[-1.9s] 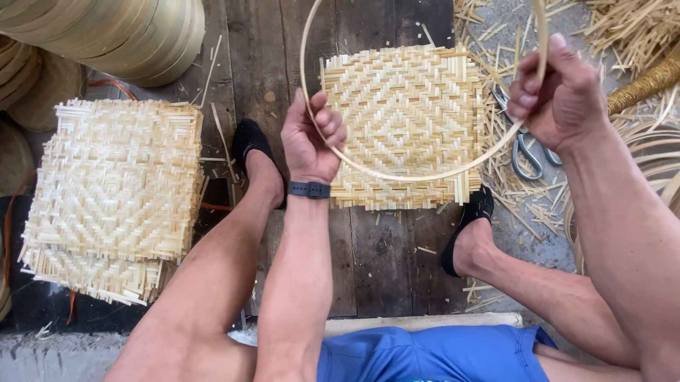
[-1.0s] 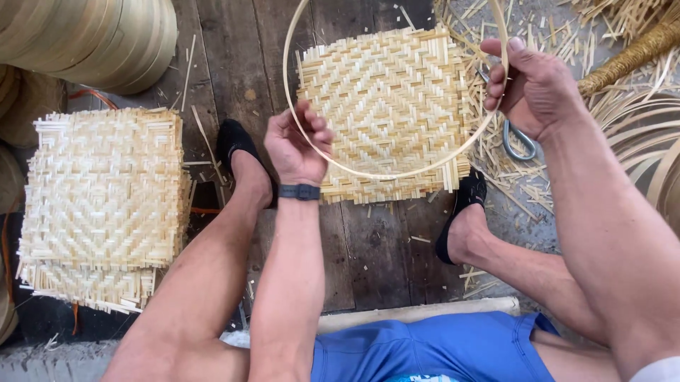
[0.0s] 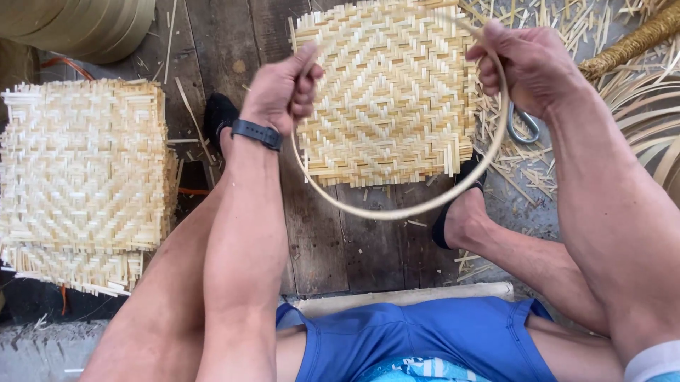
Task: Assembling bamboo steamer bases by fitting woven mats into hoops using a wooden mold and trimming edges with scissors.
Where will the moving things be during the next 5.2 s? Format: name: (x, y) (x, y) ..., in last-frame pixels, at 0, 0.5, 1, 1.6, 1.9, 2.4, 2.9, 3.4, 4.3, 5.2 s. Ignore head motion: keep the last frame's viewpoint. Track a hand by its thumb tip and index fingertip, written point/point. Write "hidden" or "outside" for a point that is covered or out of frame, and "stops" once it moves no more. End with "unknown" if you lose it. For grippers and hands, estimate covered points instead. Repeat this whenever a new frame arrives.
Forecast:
bamboo hoop: (398, 109) (388, 84) (383, 94) (384, 97) (385, 96) (387, 103) (400, 93) (395, 107) (384, 115) (423, 27)
woven bamboo mat: (385, 93) (385, 93) (385, 93) (385, 93) (385, 93) (385, 93) (402, 76) (399, 94) (385, 111) (423, 24)
left hand: (306, 43)/(311, 70) (305, 103)/(296, 115) (307, 103)/(295, 87) (310, 108)/(303, 110) (312, 109)/(305, 113) (321, 94)/(306, 86) outside (388, 9)/(372, 39) (323, 45)/(319, 81) (484, 121)/(505, 97)
right hand: (484, 31)/(488, 61) (468, 69)/(472, 39) (464, 82)/(470, 70) (460, 81)/(469, 72) (461, 84)/(471, 73) (445, 93)/(463, 76) (366, 163)/(360, 128) (405, 15)/(404, 29) (441, 25)/(438, 68) unknown

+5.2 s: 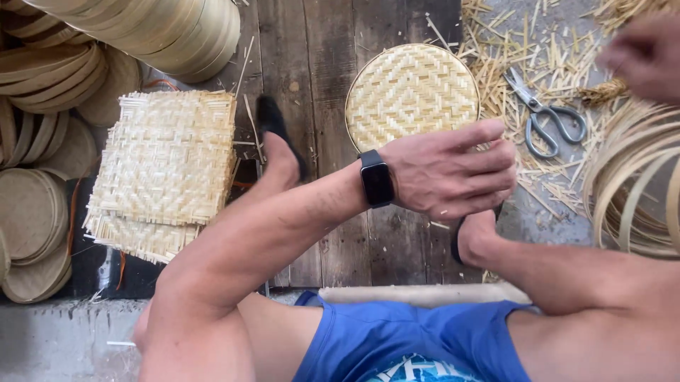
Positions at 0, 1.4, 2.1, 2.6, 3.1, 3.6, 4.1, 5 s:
bamboo hoop: (412, 104) (402, 149) (393, 157) (392, 158) (395, 157) (398, 160) (398, 154) (397, 162)
woven bamboo mat: (412, 101) (402, 149) (393, 157) (392, 158) (395, 157) (398, 160) (398, 154) hidden
round wooden mold: hidden (399, 148) (389, 157) (388, 157) (390, 157) (393, 160) (392, 154) (391, 162)
metal scissors: (540, 111) (540, 111) (529, 176) (475, 128) (483, 126) (466, 118) (464, 110) (458, 108)
left hand: (482, 202)/(504, 178) (306, 126)/(304, 144) (433, 169)/(422, 124) (428, 176)/(421, 125) (421, 195)/(439, 143) (405, 207)/(441, 164) (444, 187)/(407, 133) (403, 225)/(417, 165)

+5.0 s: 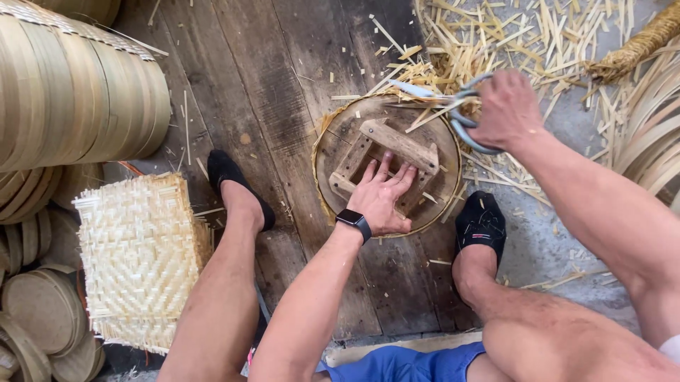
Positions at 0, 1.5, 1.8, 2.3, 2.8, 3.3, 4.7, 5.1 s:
metal scissors: (452, 103) (452, 103) (475, 114) (497, 98) (480, 114) (476, 114) (531, 91) (533, 95)
left hand: (406, 225)/(413, 165) (413, 209)/(410, 143) (415, 187)/(384, 144) (431, 179)/(386, 139) (423, 203)/(395, 145) (409, 213)/(402, 152) (406, 158)/(401, 157) (438, 108)/(435, 102)
right hand: (462, 119)/(499, 99) (460, 120)/(494, 98) (495, 124)/(519, 118) (502, 122)/(534, 117) (505, 122)/(528, 119) (501, 122)/(521, 118) (517, 136)/(538, 121) (457, 164)/(461, 164)

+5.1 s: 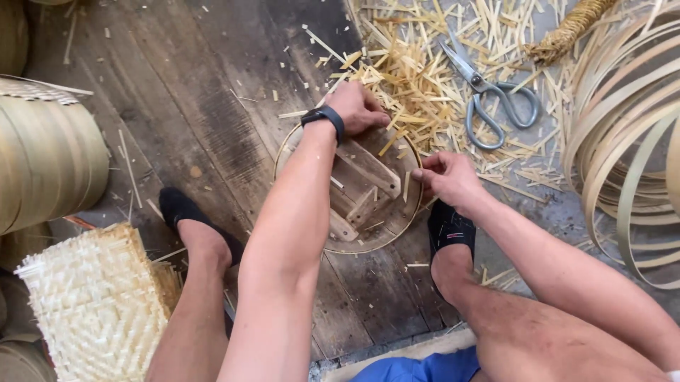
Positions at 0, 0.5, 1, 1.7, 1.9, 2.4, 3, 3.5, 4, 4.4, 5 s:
bamboo hoop: (348, 181) (348, 180) (351, 169) (344, 162) (349, 164) (349, 171) hidden hidden hidden hidden hidden
round wooden mold: (353, 184) (348, 180) (352, 168) (345, 160) (346, 165) (358, 207) (376, 180) (335, 182) (335, 176) (336, 170) (333, 171)
woven bamboo mat: (93, 302) (93, 302) (93, 302) (93, 302) (93, 302) (93, 302) (93, 302) (93, 302) (97, 326) (90, 333) outside
left hand: (386, 119)/(382, 112) (333, 94)/(324, 110) (282, 172)/(277, 175) (309, 216)/(310, 214) (284, 221)/(306, 212) (329, 216)/(337, 210) (290, 170)/(308, 165) (222, 213)/(188, 201) (137, 295)/(132, 296) (152, 301)/(138, 310) outside
right hand: (415, 171)/(420, 169) (411, 182)/(421, 176) (424, 154)/(428, 138) (394, 187)/(412, 156) (333, 233)/(328, 189) (411, 221)/(393, 173) (441, 161)/(401, 157) (398, 172)/(390, 166) (403, 177)/(394, 178) (404, 177)/(396, 180) (418, 167)/(414, 164)

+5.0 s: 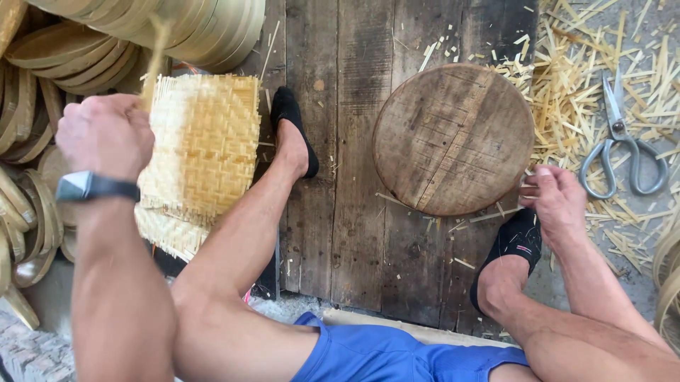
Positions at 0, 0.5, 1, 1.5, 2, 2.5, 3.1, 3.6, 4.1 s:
woven bamboo mat: (154, 80) (466, 143) (461, 130) (488, 124) (460, 135) (448, 136) (460, 140) stops
bamboo hoop: hidden hidden hidden hidden hidden hidden outside outside (517, 67)
left hand: (140, 109)/(128, 110) (441, 228)/(452, 206) (382, 131)/(376, 131) (420, 159)/(418, 163) (382, 140)/(375, 138) (386, 144)/(372, 131) (386, 126)/(344, 104) (418, 106)/(385, 75) (358, 73)/(382, 73)
right hand: (542, 168)/(534, 167) (527, 161)/(534, 155) (522, 147)/(564, 136) (453, 182)/(457, 146) (453, 185)/(459, 147) outside outside outside (642, 109)/(672, 54)

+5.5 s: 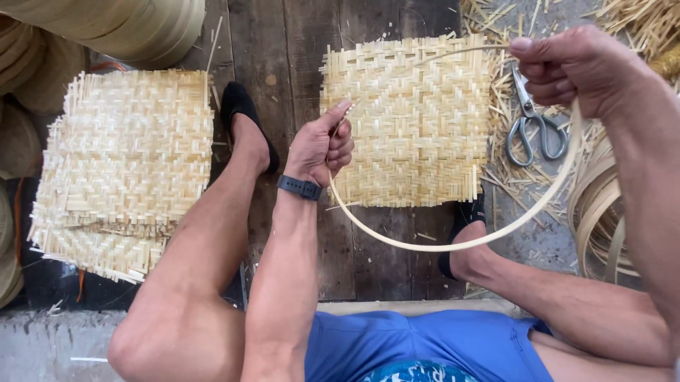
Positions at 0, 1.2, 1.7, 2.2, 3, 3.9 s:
woven bamboo mat: (404, 122) (404, 122) (404, 122) (404, 122) (404, 122) (419, 102)
bamboo hoop: (452, 146) (410, 113) (404, 113) (402, 129) (404, 124) (418, 109)
left hand: (341, 102)/(338, 134) (300, 94)/(314, 110) (308, 107)/(311, 104) (328, 131)/(322, 121) (334, 135)/(329, 131) (411, 38)/(410, 34)
right hand: (515, 45)/(537, 71) (516, 74)/(498, 69) (486, 104)/(487, 88) (476, 118)/(481, 105) (472, 115)/(479, 110) (376, 185)/(376, 151)

